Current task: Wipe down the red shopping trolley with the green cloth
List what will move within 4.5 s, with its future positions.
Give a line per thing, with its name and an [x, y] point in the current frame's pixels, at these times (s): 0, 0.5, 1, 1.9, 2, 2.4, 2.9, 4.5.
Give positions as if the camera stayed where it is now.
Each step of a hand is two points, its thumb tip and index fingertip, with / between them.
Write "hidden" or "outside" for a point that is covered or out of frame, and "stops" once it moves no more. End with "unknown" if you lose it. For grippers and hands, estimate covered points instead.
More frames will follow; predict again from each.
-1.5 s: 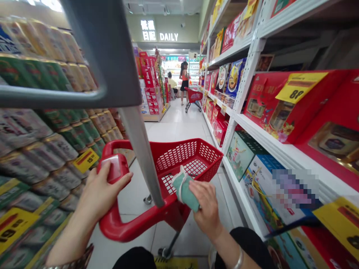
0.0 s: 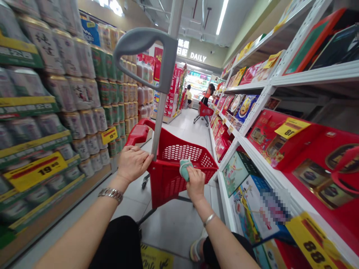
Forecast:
red shopping trolley: [173, 164] [167, 161] [166, 161] [162, 168] [162, 167] [163, 169] [164, 167] [164, 164]
green cloth: [185, 170] [204, 173] [203, 176] [163, 178] [166, 179] [191, 183] [214, 185] [197, 178]
left hand: [152, 155]/[145, 163] [139, 146]/[129, 153] [131, 141]/[126, 147] [131, 158]/[120, 150] [131, 160]/[118, 150] [140, 163]/[111, 154] [138, 162]/[112, 154] [142, 159]/[120, 152]
right hand: [191, 177]/[186, 168] [210, 177]/[204, 174] [210, 178]/[205, 177] [170, 183]/[163, 176] [174, 184]/[167, 178] [199, 190]/[191, 182] [225, 193]/[215, 184] [204, 185]/[197, 177]

